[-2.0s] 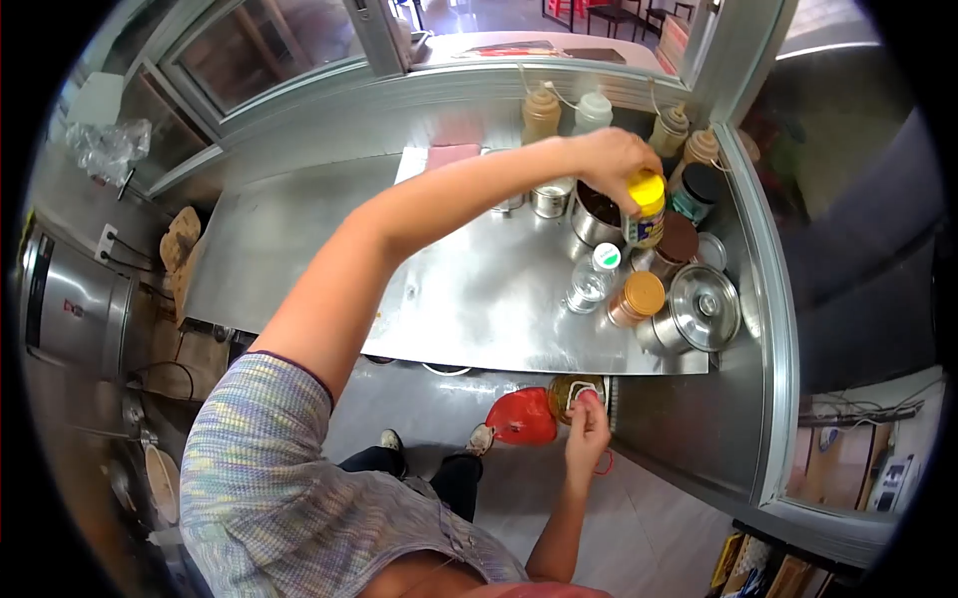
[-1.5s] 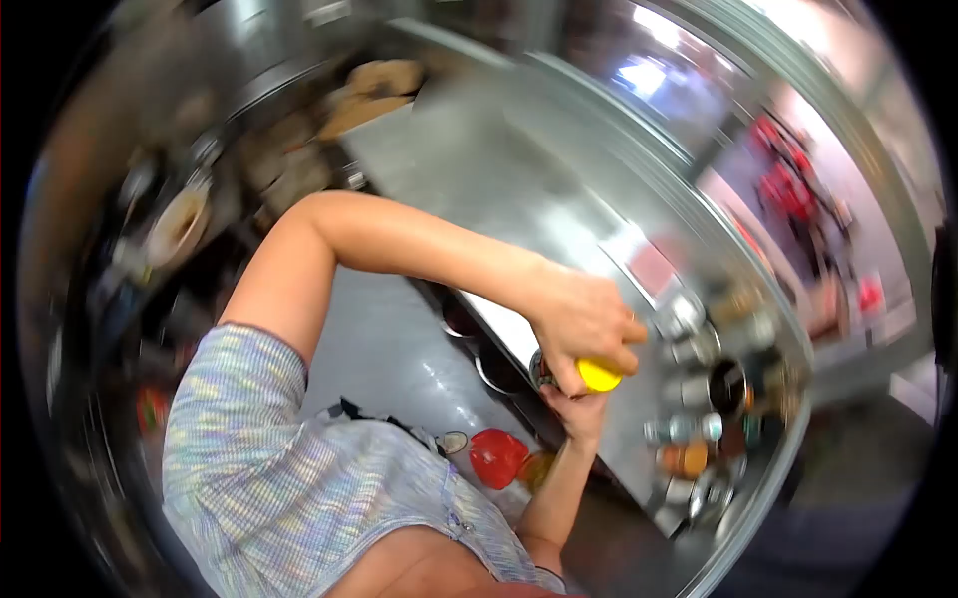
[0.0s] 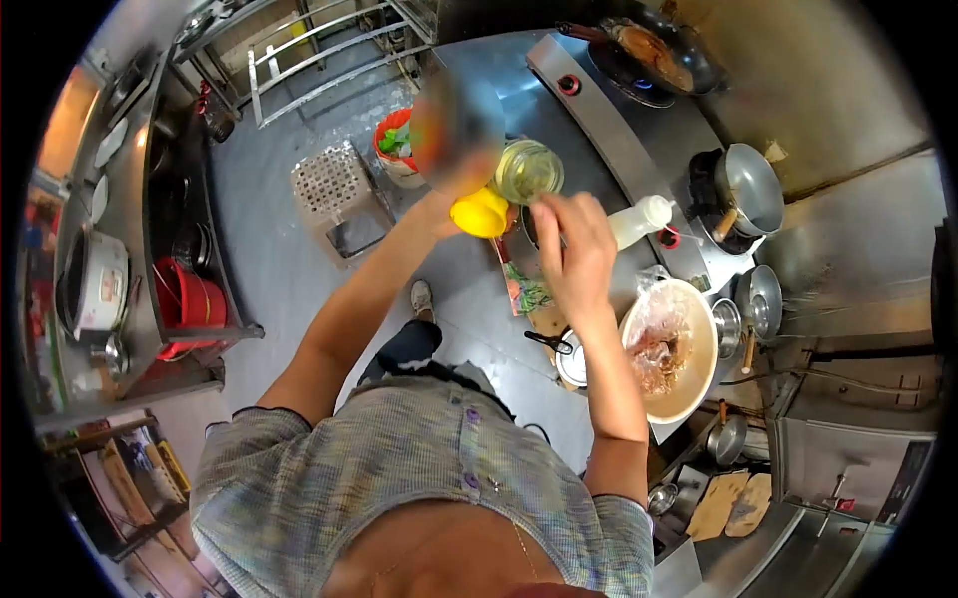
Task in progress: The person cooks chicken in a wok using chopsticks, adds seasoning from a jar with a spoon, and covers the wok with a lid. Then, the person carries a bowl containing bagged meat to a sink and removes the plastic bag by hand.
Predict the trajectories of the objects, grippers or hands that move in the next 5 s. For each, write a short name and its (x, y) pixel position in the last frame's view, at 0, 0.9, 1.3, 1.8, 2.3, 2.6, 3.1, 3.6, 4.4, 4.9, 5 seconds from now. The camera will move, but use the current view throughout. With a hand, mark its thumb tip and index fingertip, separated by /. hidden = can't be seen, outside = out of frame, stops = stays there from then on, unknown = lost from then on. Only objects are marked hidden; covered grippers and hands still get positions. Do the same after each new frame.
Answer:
glass seasoning jar: (524, 173) (642, 96) (649, 90) (649, 91) (651, 92) (630, 91) (588, 92) (559, 94) outside outside outside
yellow jar lid: (481, 214) (613, 105) (621, 94) (622, 96) (625, 100) (604, 99) (562, 98) (534, 97) outside outside outside
small metal spoon: hidden hidden (664, 99) (668, 98) (675, 97) (680, 68) (673, 65) (696, 48) outside outside outside
left hand: (480, 158)/(520, 148) (625, 80)/(638, 97) (635, 74)/(645, 92) (630, 74)/(644, 90) (632, 78)/(646, 94) (610, 77)/(627, 91) (568, 79)/(586, 93) (539, 81)/(556, 95) outside outside outside
right hand: (536, 215)/(547, 205) (665, 97)/(667, 94) (668, 103)/(665, 104) (684, 111)/(679, 113) (692, 110)/(687, 112) (695, 81)/(694, 85) (683, 72)/(683, 75) (707, 56)/(704, 59) outside outside outside

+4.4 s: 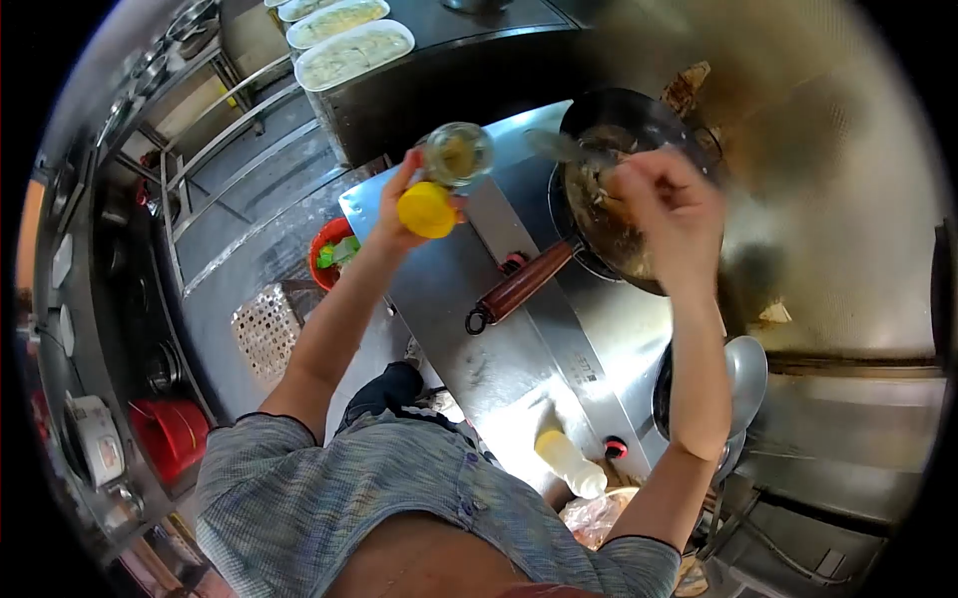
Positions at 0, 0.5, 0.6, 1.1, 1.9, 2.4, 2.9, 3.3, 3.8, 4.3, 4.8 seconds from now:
glass seasoning jar: (455, 157) (496, 168) (501, 170) (522, 172) (427, 165) (529, 116) (602, 557) outside outside outside outside
yellow jar lid: (427, 211) (463, 216) (464, 217) (485, 220) (409, 214) (479, 170) (529, 552) outside outside outside outside
small metal spoon: (572, 149) (514, 183) (522, 183) (564, 177) (662, 131) (680, 125) hidden hidden hidden hidden hidden
left hand: (406, 151)/(450, 155) (451, 150)/(504, 151) (453, 151)/(505, 158) (475, 161)/(520, 175) (395, 163)/(440, 163) (484, 100)/(538, 119) (586, 536)/(587, 575) outside outside outside outside
right hand: (624, 173)/(625, 170) (527, 190)/(531, 187) (542, 182)/(541, 185) (603, 183)/(599, 195) (673, 129)/(675, 138) (724, 175)/(733, 173) outside/(655, 589) outside outside outside outside

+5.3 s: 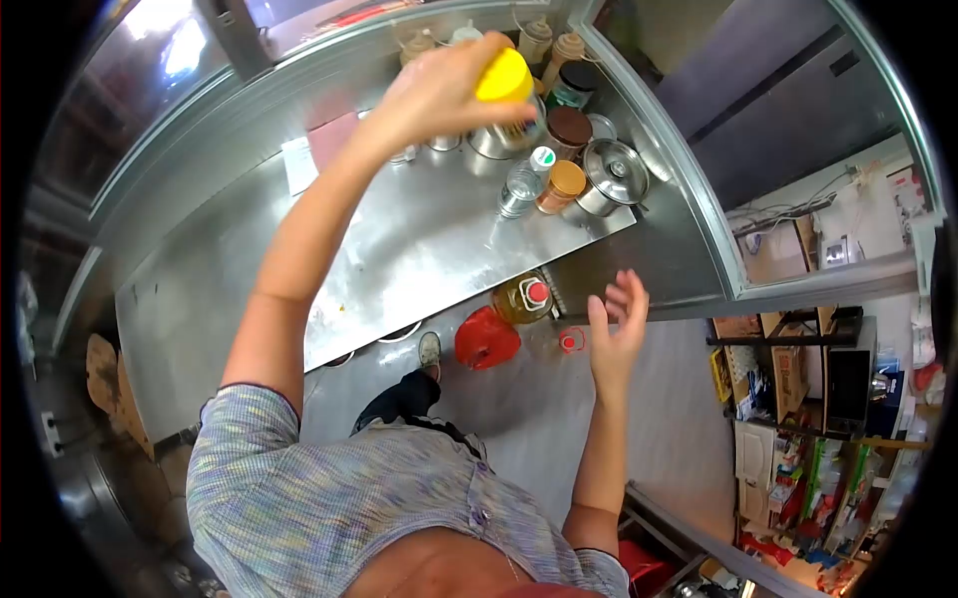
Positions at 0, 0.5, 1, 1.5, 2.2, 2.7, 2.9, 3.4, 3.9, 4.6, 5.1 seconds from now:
glass seasoning jar: (513, 120) (547, 157) (534, 158) (534, 158) hidden hidden hidden hidden hidden hidden hidden
yellow jar lid: (503, 78) (556, 142) (537, 144) (537, 144) hidden hidden hidden hidden hidden hidden hidden
left hand: (527, 113)/(506, 53) (548, 158)/(564, 131) (465, 173)/(463, 155) (405, 534)/(411, 534) outside outside outside outside outside outside outside
right hand: (592, 302)/(629, 274) (574, 340)/(586, 329) (561, 222)/(566, 217) (520, 293)/(521, 279) outside outside outside outside outside outside outside

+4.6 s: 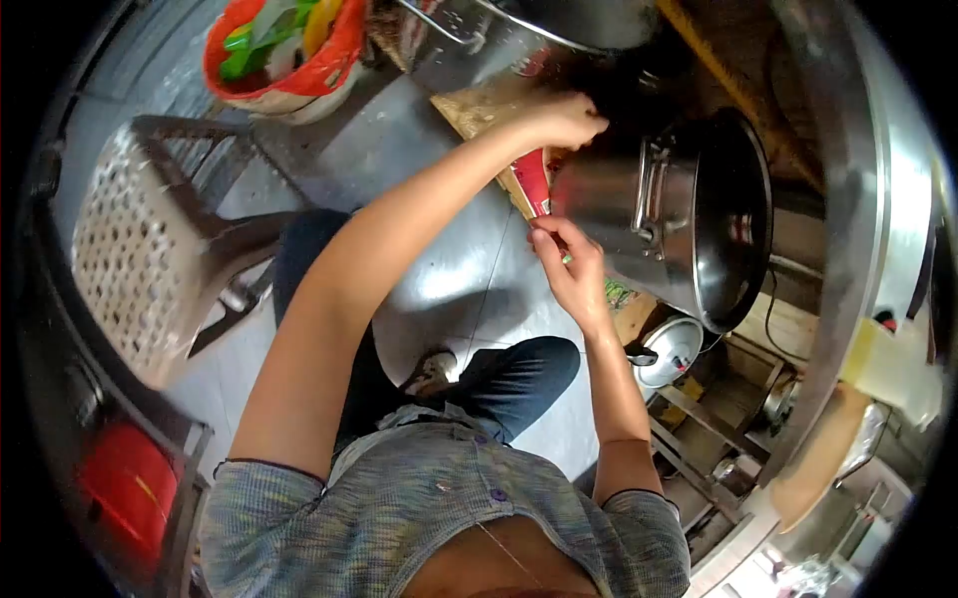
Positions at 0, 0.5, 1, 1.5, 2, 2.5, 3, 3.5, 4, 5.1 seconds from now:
large steel stockpot with lid: (674, 217) (674, 217) (680, 237) (715, 300) (697, 298) (709, 310) (709, 320) (714, 369) (725, 383) hidden
domed steel wok lid: hidden hidden (626, 61) (627, 71) (629, 81) (630, 92) (641, 104) (601, 283) (549, 531) hidden
left hand: (608, 131)/(590, 121) (709, 102)/(701, 83) (604, 136)/(618, 126) (694, 83)/(698, 67) (665, 52)/(662, 37) (696, 21)/(689, 9) (701, 24)/(693, 11) (643, 127)/(633, 122) (720, 556)/(646, 546) unknown
right hand: (540, 234)/(537, 225) (705, 367)/(697, 358) (704, 337)/(699, 314) (736, 412)/(736, 391) (650, 331)/(657, 349) (658, 332)/(661, 349) (701, 379)/(691, 388) (711, 387)/(709, 382) (632, 531)/(635, 520) (641, 548)/(624, 542)

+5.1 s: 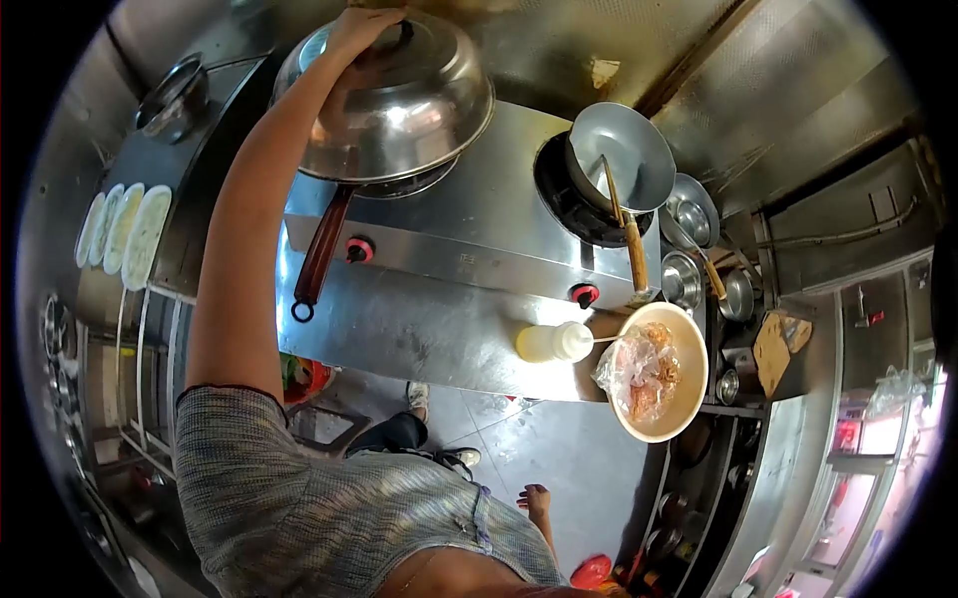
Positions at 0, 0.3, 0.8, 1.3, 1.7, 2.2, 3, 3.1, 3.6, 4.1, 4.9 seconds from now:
domed steel wok lid: (385, 97) (386, 96) (392, 100) (408, 110) stops
cream plastic bowl: (659, 372) (659, 372) (659, 372) (659, 372) (659, 372) (670, 380) (695, 399) (695, 399) (679, 403) (561, 493) (370, 439)
sauce-stained clear plastic bag: (662, 366) (662, 366) (662, 366) (662, 366) (662, 366) (662, 357) (703, 361) (707, 364) (689, 390) (553, 494) (288, 363)
clear bag of red meat: (636, 381) (636, 381) (636, 381) (636, 381) (636, 381) (636, 381) (636, 381) (636, 381) (636, 381) (527, 487) (368, 445)
left hand: (393, 16)/(389, 15) (398, 25)/(389, 31) (401, 27)/(391, 28) (657, 82)/(653, 75) (666, 416)/(676, 399) (664, 387)/(691, 342) (733, 363)/(733, 358) (738, 365)/(738, 361) (719, 406)/(722, 398) (562, 551)/(571, 533) (291, 377)/(284, 376)
right hand: (528, 486)/(524, 486) (521, 486)/(515, 486) (523, 470)/(519, 472) (583, 483)/(575, 480) (671, 440)/(683, 432) (713, 377)/(708, 378) (761, 386)/(761, 372) (747, 394)/(744, 386) (677, 415)/(667, 407) (615, 482)/(609, 466) (438, 472)/(443, 454)

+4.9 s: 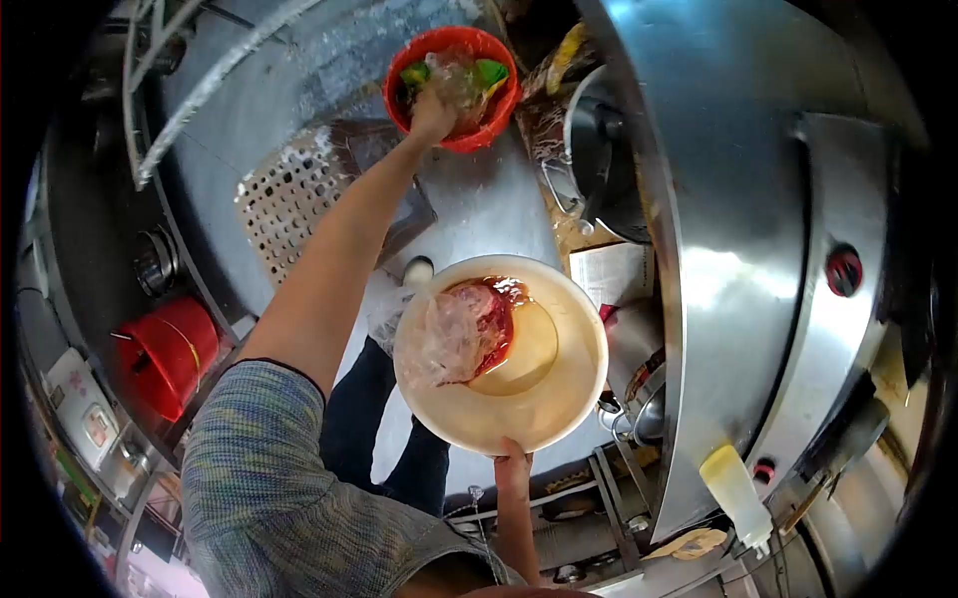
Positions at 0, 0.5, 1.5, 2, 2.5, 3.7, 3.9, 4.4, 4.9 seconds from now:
cream plastic bowl: (501, 354) (510, 319) (469, 542) (512, 566) outside outside outside outside (226, 579)
sauce-stained clear plastic bag: (457, 82) (457, 111) (478, 364) (478, 364) (478, 364) hidden hidden hidden hidden
clear bag of red meat: (467, 329) (475, 299) (384, 497) (488, 456) (533, 464) (542, 571) (479, 593) (319, 583) (226, 549)
left hand: (448, 103)/(437, 89) (440, 130)/(438, 116) outside (494, 534)/(498, 516) (631, 513)/(652, 514) outside (545, 554)/(547, 549) (424, 547)/(425, 542) (341, 565)/(344, 564)
right hand: (505, 441)/(523, 420) (509, 417)/(525, 400) (492, 491)/(492, 463) (515, 513)/(517, 486) (512, 551)/(515, 528) (467, 597)/(476, 588) outside/(417, 596) (283, 580)/(285, 576) (219, 559)/(218, 552)

